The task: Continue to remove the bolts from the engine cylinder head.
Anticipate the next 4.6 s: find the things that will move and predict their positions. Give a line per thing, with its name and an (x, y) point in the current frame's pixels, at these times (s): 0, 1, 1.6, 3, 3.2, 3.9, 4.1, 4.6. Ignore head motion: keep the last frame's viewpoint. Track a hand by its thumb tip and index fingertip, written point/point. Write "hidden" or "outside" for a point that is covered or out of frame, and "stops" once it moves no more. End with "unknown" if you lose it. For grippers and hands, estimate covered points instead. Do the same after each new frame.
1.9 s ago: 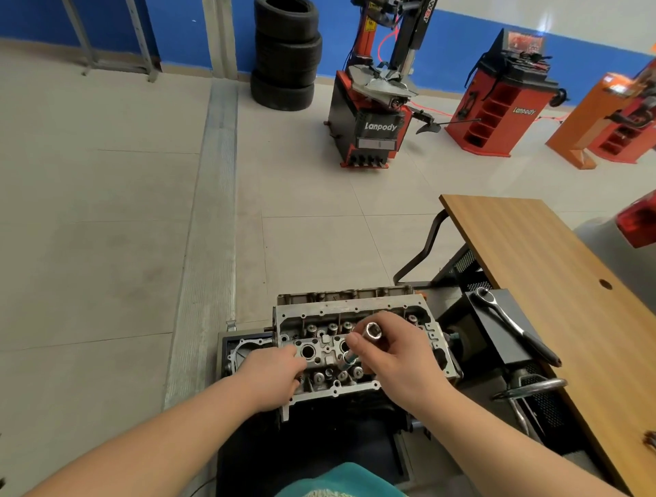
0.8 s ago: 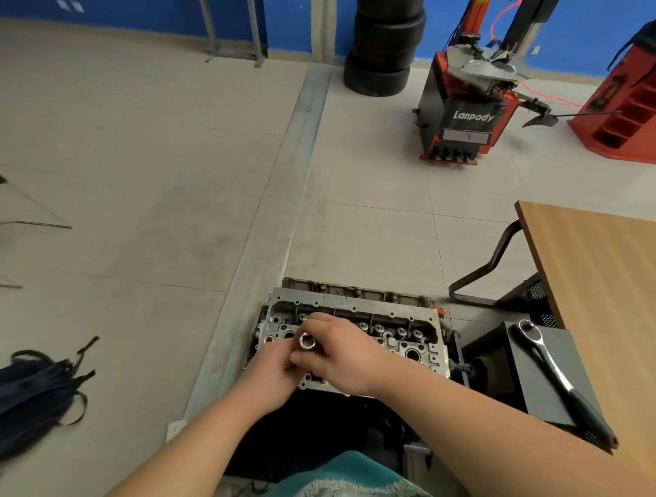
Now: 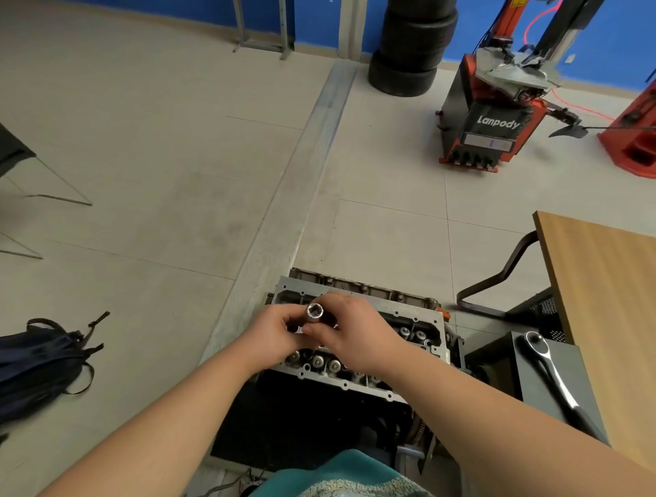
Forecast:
long chrome socket bit: (314, 315) (312, 331) (308, 323) (312, 330) (316, 330) (320, 332) (322, 332) (326, 343)
ratchet wrench with black and red handle: (565, 391) (565, 391) (565, 391) (458, 369) (414, 360) (354, 353) (344, 352) (342, 339)
left hand: (322, 339)/(329, 322) (308, 350)/(321, 345) (324, 331)/(318, 347) (332, 334)/(327, 348) (334, 334)/(330, 347) (330, 338)/(342, 333) (329, 336)/(342, 334) (330, 347)/(343, 346)
right hand: (305, 324)/(312, 320) (294, 336)/(311, 331) (482, 333)/(478, 335) (405, 335)/(412, 336) (362, 317)/(372, 333) (316, 309)/(329, 340) (316, 308)/(324, 338) (304, 315)/(324, 340)

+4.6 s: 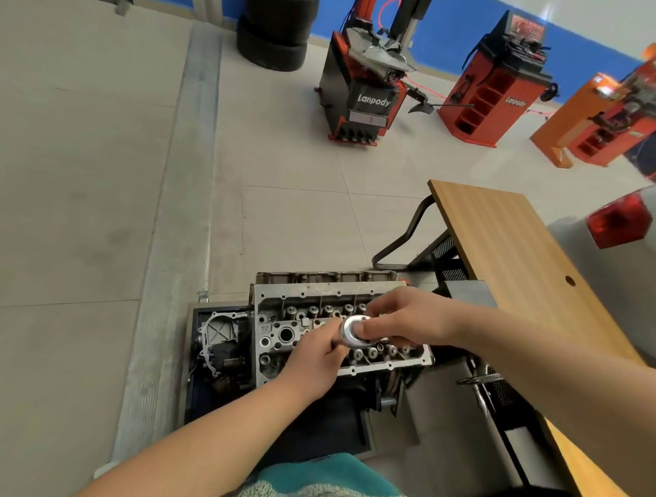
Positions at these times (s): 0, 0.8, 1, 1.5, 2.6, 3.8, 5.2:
ratchet wrench with black and red handle: (400, 333) (417, 344) (419, 336) (439, 339) (442, 307) (399, 336) (427, 378)
left hand: (345, 342)/(357, 337) (357, 348)/(362, 342) (356, 328)/(366, 319) (345, 308)/(363, 319) (332, 333)/(335, 322) (329, 339)/(341, 336) (319, 341)/(334, 338)
right hand: (352, 322)/(366, 339) (364, 310)/(371, 340) (363, 304)/(372, 332) (365, 304)/(374, 328) (339, 334)/(335, 300) (319, 336)/(344, 324) (327, 339)/(324, 322)

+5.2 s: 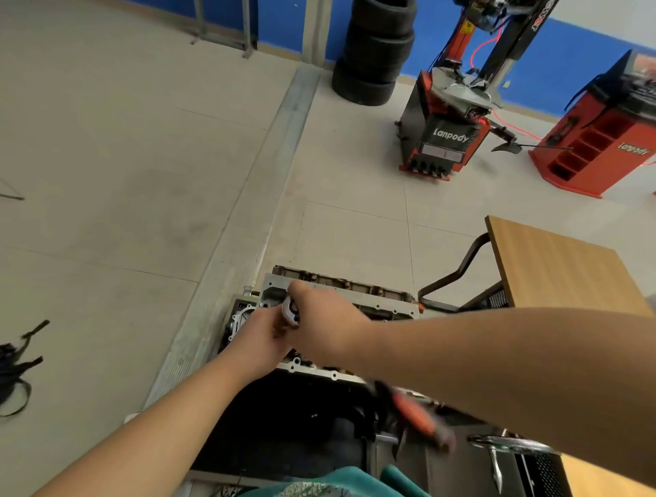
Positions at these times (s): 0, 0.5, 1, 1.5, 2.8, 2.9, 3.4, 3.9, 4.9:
ratchet wrench with black and red handle: (365, 375) (366, 387) (348, 304) (347, 302) (343, 264) (341, 258) (364, 279) (383, 365) (332, 251)
left hand: (296, 329)/(307, 327) (308, 334)/(321, 328) (309, 332)/(313, 330) (315, 334)/(325, 325) (310, 335)/(312, 325) (309, 333)/(310, 326) (314, 334)/(322, 317) (313, 333)/(325, 319) (308, 328)/(317, 319)
right hand: (297, 324)/(294, 306) (324, 338)/(317, 320) (335, 302)/(302, 289) (340, 299)/(295, 302) (328, 295)/(303, 294) (325, 284)/(293, 285) (337, 295)/(302, 294) (335, 337)/(332, 330) (320, 277)/(302, 279)

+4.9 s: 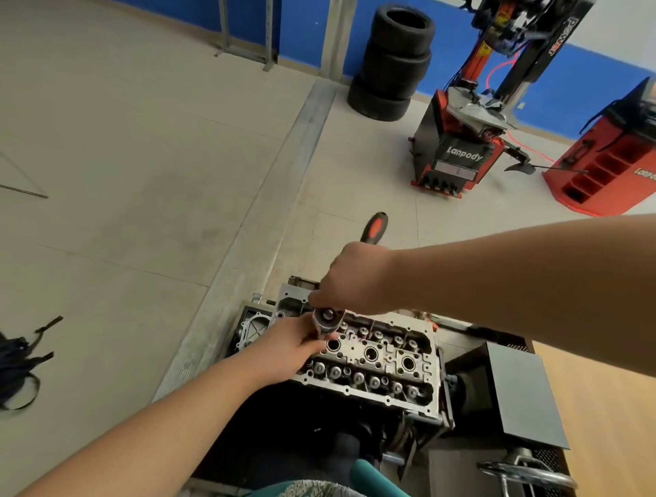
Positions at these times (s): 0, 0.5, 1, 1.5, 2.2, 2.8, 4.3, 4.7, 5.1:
long chrome socket bit: hidden hidden hidden hidden (314, 335) (311, 329) (321, 338) (333, 328) (332, 331)
ratchet wrench with black and red handle: (355, 266) (379, 299) (392, 395) (324, 271) (384, 331) (518, 371) (546, 406) stops
left hand: (325, 341)/(334, 332) (331, 346)/(338, 320) (332, 348)/(339, 339) (315, 348)/(319, 337) (324, 341)/(328, 330) (318, 342)/(325, 330) (327, 356)/(336, 335) (323, 347)/(335, 352) (315, 351)/(328, 357)
right hand: (342, 291)/(323, 292) (363, 309)/(334, 304) (356, 355)/(355, 345) (322, 302)/(306, 302) (326, 304)/(319, 312) (506, 365)/(473, 330) (421, 330)/(418, 316) (319, 317)/(344, 315) (319, 334)/(333, 333)

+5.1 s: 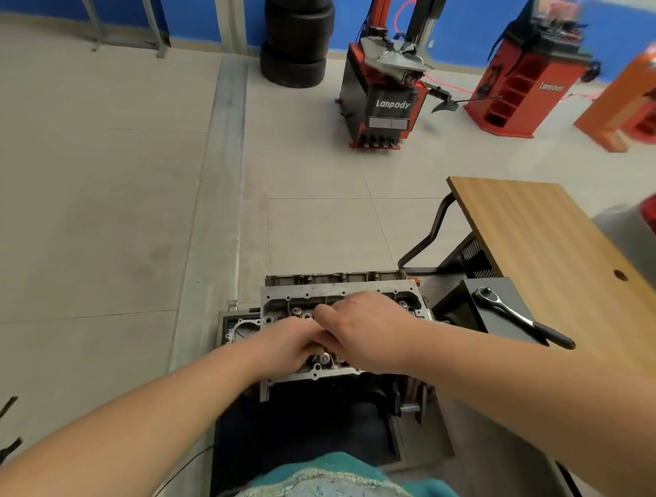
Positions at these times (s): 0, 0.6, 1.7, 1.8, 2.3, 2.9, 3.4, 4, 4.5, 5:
long chrome socket bit: (330, 321) (328, 326) (319, 345) (319, 344) (320, 337) (321, 328) (324, 330) (320, 342) (323, 317) (321, 322)
left hand: (318, 346)/(332, 347) (321, 353)/(334, 346) (321, 355)/(334, 349) (320, 352)/(333, 352) (314, 347)/(312, 353) (325, 340)/(331, 321) (329, 327)/(324, 322) (284, 331)/(322, 332) (347, 326)/(316, 318) (335, 334)/(319, 322)
right hand: (320, 330)/(333, 325) (314, 308)/(328, 311) (335, 308)/(313, 331) (337, 306)/(314, 328) (292, 320)/(314, 333) (299, 324)/(290, 333) (300, 334)/(303, 336) (296, 336)/(299, 336) (299, 325)/(302, 338) (290, 327)/(302, 333)

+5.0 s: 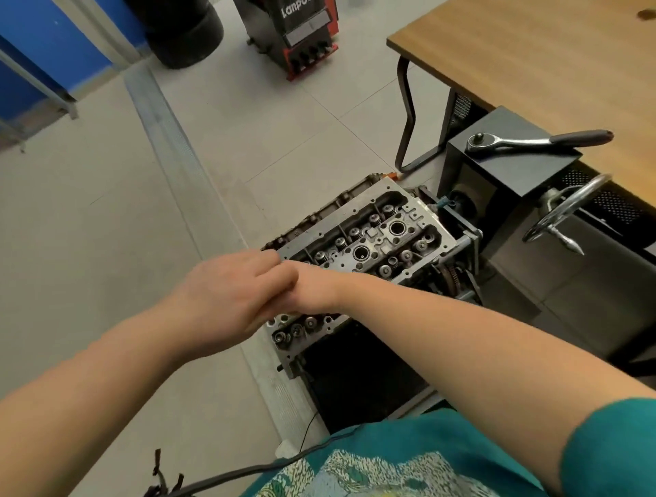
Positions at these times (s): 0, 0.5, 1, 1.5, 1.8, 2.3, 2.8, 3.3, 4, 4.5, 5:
long chrome socket bit: (282, 286) (285, 292) (287, 298) (282, 296) (278, 295) (273, 293) hidden hidden (271, 290) (281, 290) (293, 300)
left hand: (292, 292)/(276, 288) (292, 288)/(273, 285) (272, 290)/(278, 285) (290, 292)/(249, 291) (303, 272)/(266, 291) (262, 288)/(283, 280) (289, 292)/(251, 280) (296, 272)/(250, 288) (269, 300)/(280, 267) (291, 292)/(281, 269) (289, 301)/(305, 274)
right hand: (257, 308)/(270, 306) (280, 285)/(285, 305) (267, 299)/(277, 302) (267, 320)/(283, 312) (271, 297)/(277, 301) (262, 311)/(272, 309) (258, 296)/(283, 313) (272, 280)/(280, 287) (267, 318)/(270, 313) (280, 290)/(280, 309) (276, 317)/(273, 301)

